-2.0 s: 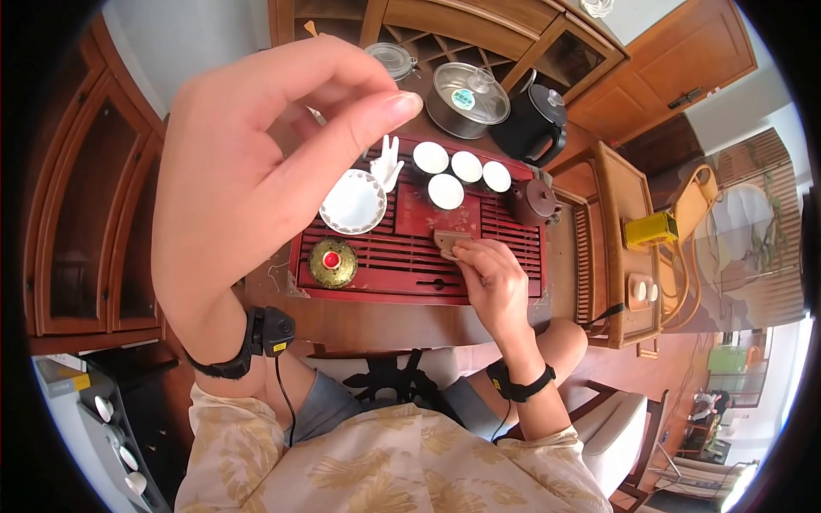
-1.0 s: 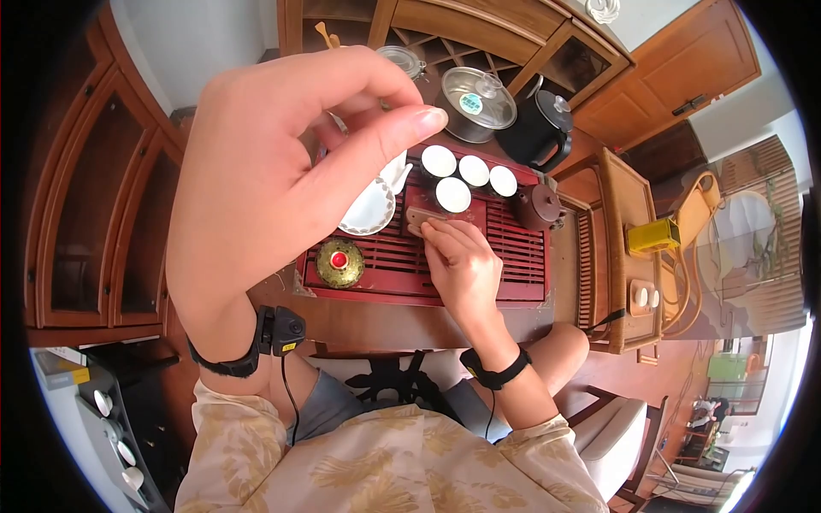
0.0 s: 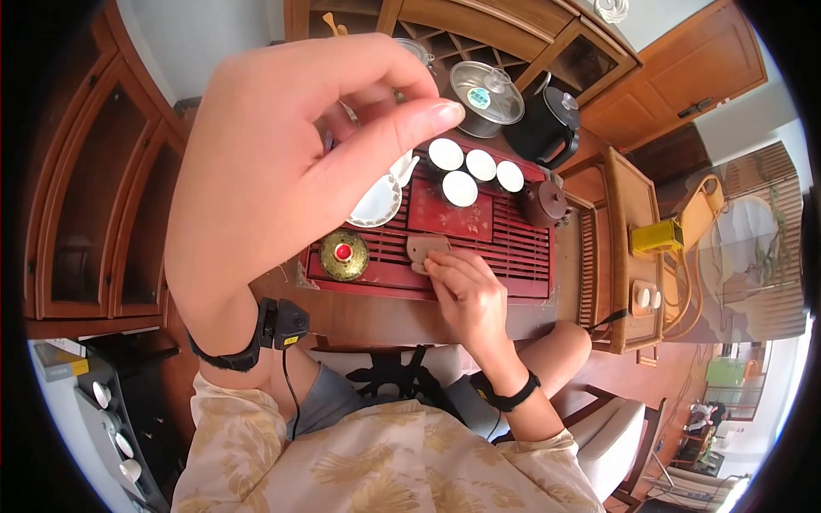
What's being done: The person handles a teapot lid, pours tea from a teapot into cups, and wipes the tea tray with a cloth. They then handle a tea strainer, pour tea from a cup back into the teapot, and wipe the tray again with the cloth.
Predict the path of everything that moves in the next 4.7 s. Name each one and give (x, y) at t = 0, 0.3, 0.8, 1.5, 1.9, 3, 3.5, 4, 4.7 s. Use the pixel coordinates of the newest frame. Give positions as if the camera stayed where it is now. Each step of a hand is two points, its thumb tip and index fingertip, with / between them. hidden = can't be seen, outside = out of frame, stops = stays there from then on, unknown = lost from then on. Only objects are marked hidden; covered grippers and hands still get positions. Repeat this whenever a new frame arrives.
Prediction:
brown square clay teapot lid: (427, 253) (432, 284) (460, 231) (488, 246) (484, 265) (442, 278) (500, 280) (548, 266) (472, 252)
left hand: (420, 120)/(415, 106) (422, 124)/(418, 110) (424, 124)/(418, 111) (431, 125)/(422, 117) (429, 127)/(424, 118) (434, 132)/(435, 119) (435, 134)/(434, 121) (432, 135)/(431, 123) (430, 137)/(428, 126)
right hand: (435, 272)/(432, 263) (445, 303)/(441, 294) (471, 250)/(470, 239) (497, 266)/(498, 255) (491, 284)/(493, 277) (454, 301)/(453, 289) (497, 301)/(499, 289) (543, 277)/(545, 269) (473, 269)/(476, 261)

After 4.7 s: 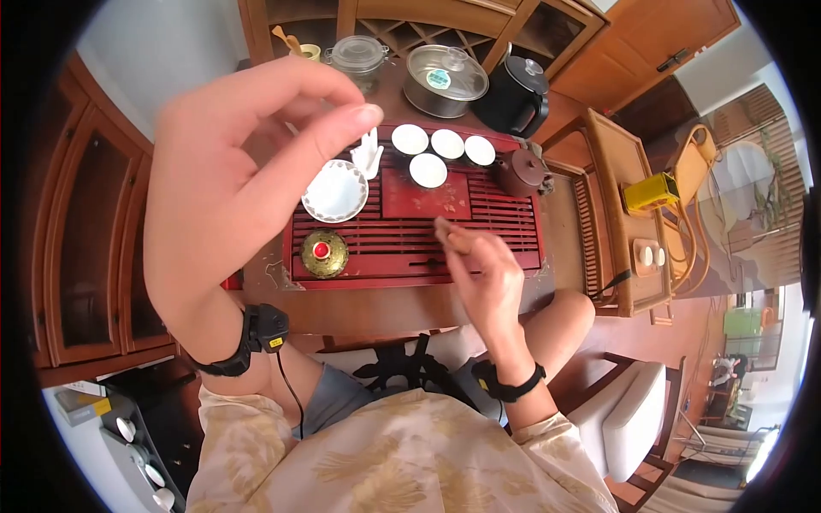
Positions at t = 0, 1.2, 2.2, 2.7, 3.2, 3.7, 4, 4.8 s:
brown square clay teapot lid: (445, 231) (381, 256) (395, 273) (372, 232) (388, 285) (394, 239) (458, 234) (546, 246)
left hand: (346, 122)/(346, 111) (353, 133)/(347, 113) (360, 135)/(355, 117) (361, 135)/(355, 116) (355, 137)/(351, 116) stops
right hand: (450, 248)/(451, 238) (391, 272)/(386, 262) (407, 292)/(402, 284) (389, 246)/(384, 239) (399, 301)/(396, 295) (397, 231)/(408, 236) (466, 227)/(473, 233) (552, 239)/(557, 244)

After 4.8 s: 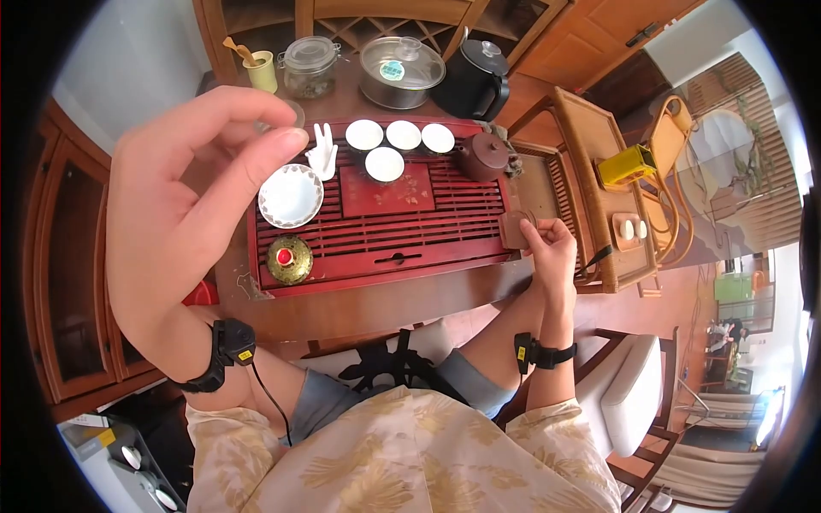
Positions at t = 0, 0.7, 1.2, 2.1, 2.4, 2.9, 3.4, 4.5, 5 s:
brown square clay teapot lid: (517, 230) (489, 230) (467, 231) (500, 209) (517, 231) (491, 241) (514, 236) stops
left hand: (277, 145)/(280, 123) (287, 148)/(290, 128) (307, 156)/(313, 134) (492, 216)/(499, 197) (505, 228)/(517, 219) (469, 233)/(491, 235) (496, 227)/(512, 227) (496, 230)/(517, 232) (493, 234)/(513, 236)
right hand: (523, 221)/(529, 226) (493, 222)/(502, 228) (472, 224)/(479, 228) (535, 187)/(534, 169) (554, 178)/(550, 164) (525, 158)/(523, 154) (536, 146)/(529, 143) stops

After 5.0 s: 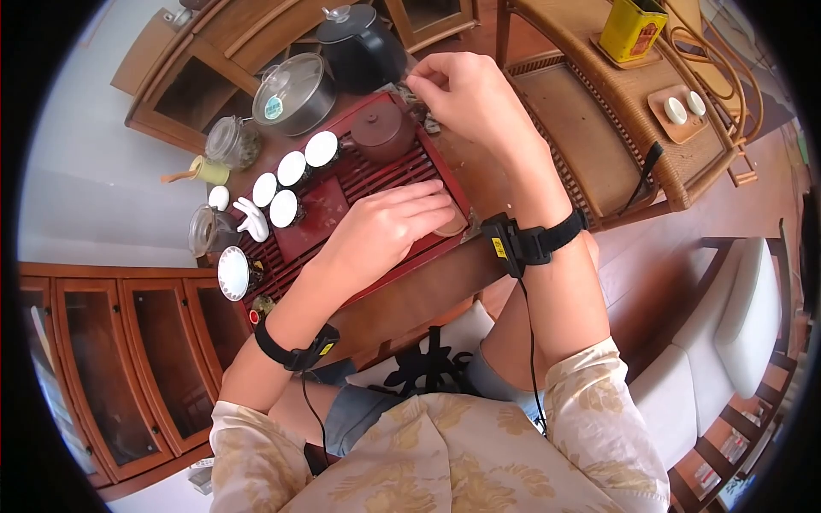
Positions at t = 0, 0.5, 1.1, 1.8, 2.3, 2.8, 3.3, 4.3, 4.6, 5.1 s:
brown square clay teapot lid: (449, 219) (395, 251) (401, 243) (341, 254) (361, 259) (339, 254) (350, 275) (294, 296) (288, 298) (282, 302)
left hand: (411, 224)/(443, 213) (366, 256)/(392, 243) (371, 250)/(398, 237) (339, 260)/(333, 244) (354, 266)/(348, 256) (337, 261)/(332, 250) (325, 284)/(337, 276) (291, 301)/(283, 294) (285, 303)/(277, 297) (283, 304)/(273, 285)
right hand: (417, 82)/(417, 81) (413, 81)/(417, 74) (413, 84)/(418, 80) (407, 87)/(414, 83) (407, 88)/(414, 84) (405, 90)/(411, 84) stops

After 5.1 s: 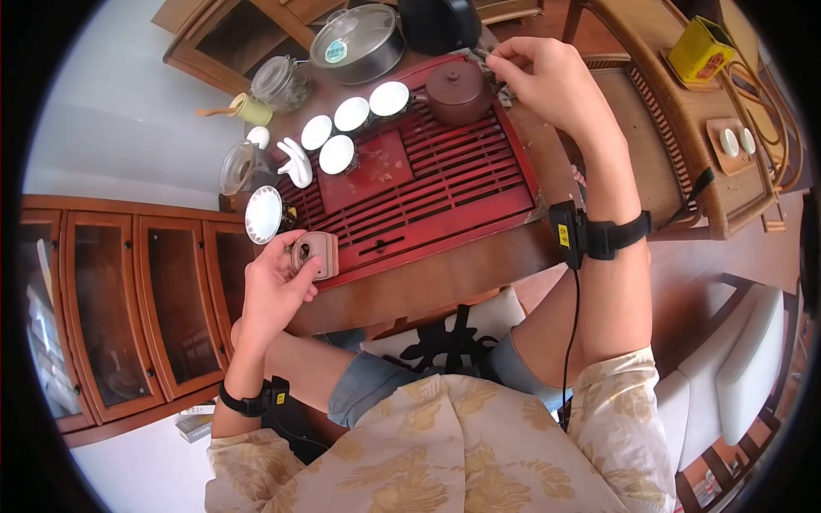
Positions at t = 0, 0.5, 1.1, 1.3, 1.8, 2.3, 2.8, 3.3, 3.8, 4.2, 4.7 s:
brown square clay teapot lid: (316, 255) (317, 258) (320, 255) (321, 255) (326, 251) (330, 248) (333, 246) (361, 243) (338, 232) (344, 247) (349, 246)
left hand: (317, 258)/(308, 236) (320, 257)/(312, 260) (323, 255)/(314, 256) (325, 253)/(316, 255) (330, 250)/(321, 252) (335, 247)/(325, 249) (337, 245)/(329, 245) (365, 243)/(355, 242) (333, 236)/(331, 218) (341, 255)/(342, 237) (346, 253)/(348, 238)

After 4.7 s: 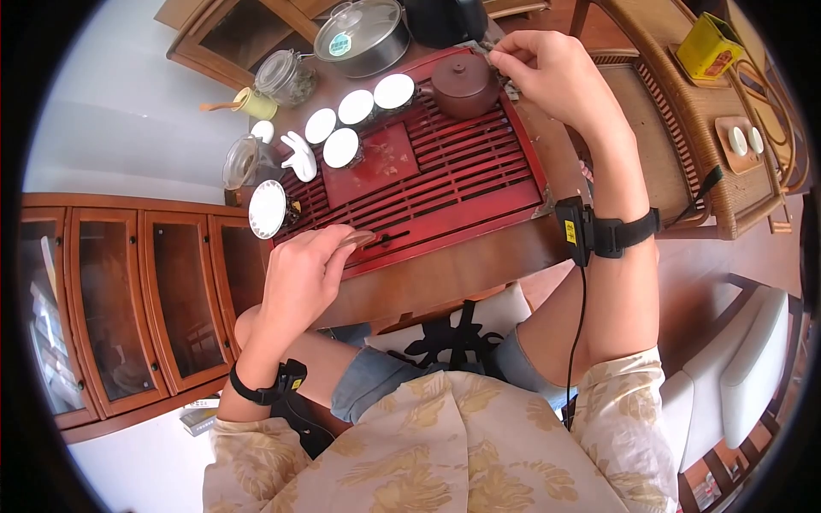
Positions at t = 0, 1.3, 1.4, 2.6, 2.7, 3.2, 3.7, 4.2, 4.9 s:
brown square clay teapot lid: (353, 240) (389, 222) (410, 212) (431, 204) (430, 201) (435, 205) (438, 203) (440, 202) (445, 226)
left hand: (349, 247)/(351, 232) (390, 229)/(389, 211) (408, 220)/(406, 200) (426, 212)/(427, 197) (425, 212)/(425, 197) (429, 216)/(432, 197) (431, 213)/(434, 195) (431, 212)/(433, 193) (434, 232)/(434, 220)

